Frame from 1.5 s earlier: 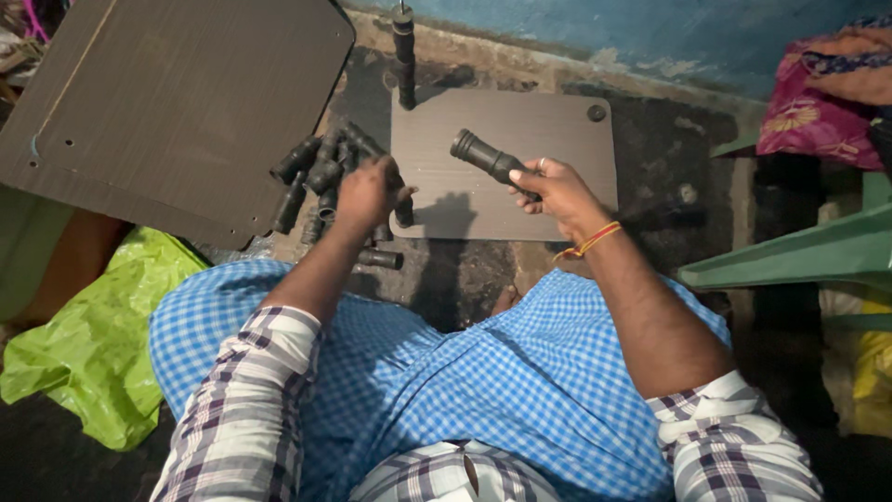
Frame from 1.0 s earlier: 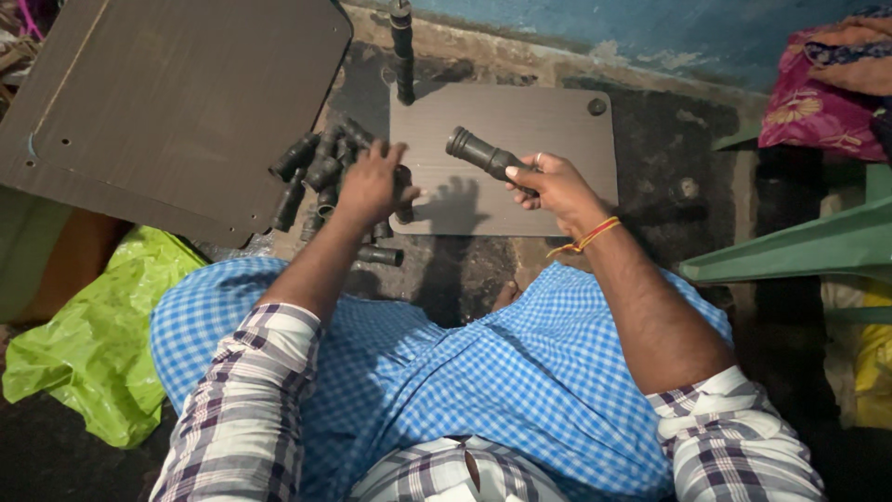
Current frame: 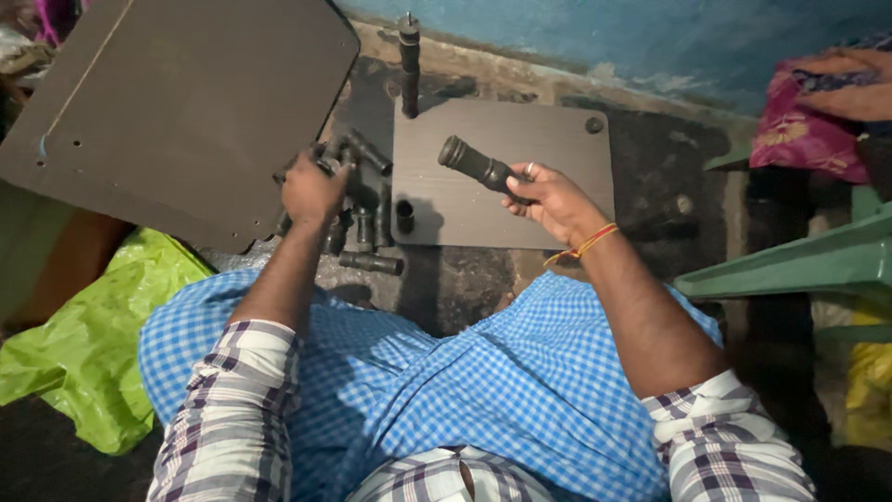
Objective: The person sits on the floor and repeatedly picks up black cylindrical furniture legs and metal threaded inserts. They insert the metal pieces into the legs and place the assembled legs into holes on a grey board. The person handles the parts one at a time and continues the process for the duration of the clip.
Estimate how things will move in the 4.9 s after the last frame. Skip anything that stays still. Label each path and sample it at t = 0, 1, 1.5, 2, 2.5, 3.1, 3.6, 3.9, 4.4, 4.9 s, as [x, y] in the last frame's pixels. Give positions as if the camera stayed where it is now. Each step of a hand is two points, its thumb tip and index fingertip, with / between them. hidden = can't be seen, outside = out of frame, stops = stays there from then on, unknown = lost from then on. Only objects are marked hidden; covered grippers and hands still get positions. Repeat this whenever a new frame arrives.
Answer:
black plastic leg with flared end: [482, 169] [463, 164] [468, 163] [494, 140] [495, 138] [437, 181] [386, 217] [389, 214] hidden hidden
black plastic leg with metal screw: [321, 165] [436, 198] [445, 195] [468, 168] [471, 170] [420, 209] [370, 234] [372, 246] hidden hidden
black cylindrical plastic leg: [365, 229] [365, 229] [365, 229] [365, 229] [364, 199] [310, 134] [317, 153] [305, 133] [315, 131] [427, 183]
left hand: [351, 167]/[318, 151] [402, 165]/[399, 167] [382, 169]/[394, 177] [380, 244]/[369, 231] [379, 228]/[361, 211] [314, 144]/[324, 154] [332, 168]/[351, 178] [335, 164]/[352, 169] [349, 165]/[350, 161] [426, 216]/[435, 180]
right hand: [512, 182]/[507, 175] [472, 190]/[465, 187] [470, 203]/[469, 186] [489, 176]/[488, 174] [490, 176]/[489, 171] [437, 218]/[441, 209] [372, 243]/[374, 246] [370, 229]/[371, 231] [368, 237]/[376, 230] [478, 156]/[484, 129]

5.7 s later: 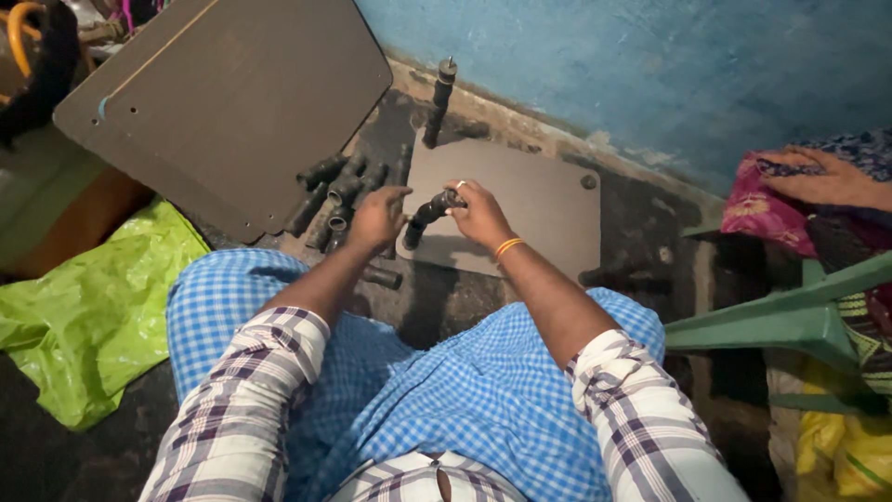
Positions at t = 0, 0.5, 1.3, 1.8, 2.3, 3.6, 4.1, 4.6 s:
left hand: [405, 219]/[406, 192] [419, 220]/[422, 202] [432, 221]/[425, 191] [428, 226]/[423, 203] [425, 224]/[420, 200] [427, 227]/[427, 206] stops
right hand: [450, 212]/[446, 186] [442, 212]/[432, 189] [425, 216]/[425, 197] [423, 223]/[425, 197] [422, 227]/[423, 192] [422, 222]/[430, 198] stops

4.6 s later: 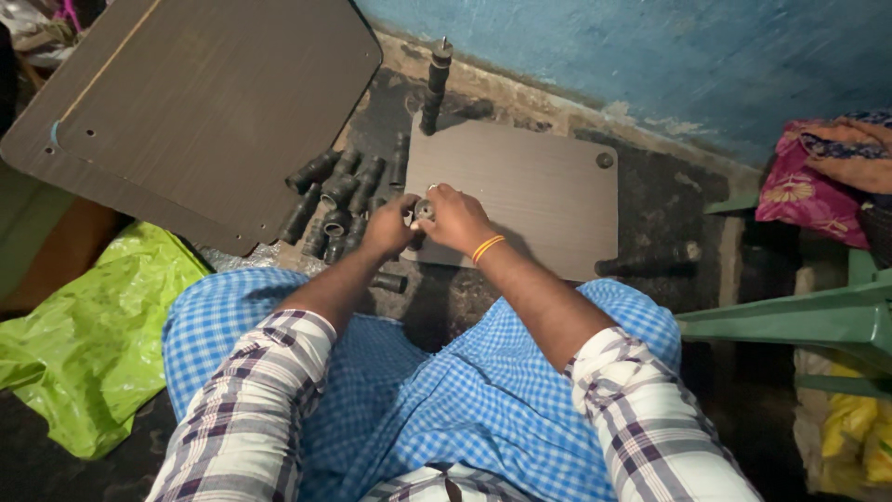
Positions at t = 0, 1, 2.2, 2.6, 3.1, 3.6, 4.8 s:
left hand: [424, 227]/[419, 199] [416, 238]/[423, 213] [389, 180]/[394, 165] [430, 217]/[434, 193] [437, 218]/[432, 209] [433, 208]/[432, 205] [402, 174]/[406, 170]
right hand: [421, 224]/[426, 193] [412, 219]/[424, 205] [430, 242]/[439, 192] [475, 172]/[479, 164] [468, 152]/[468, 148] [447, 172]/[448, 170] [439, 199]/[442, 187]

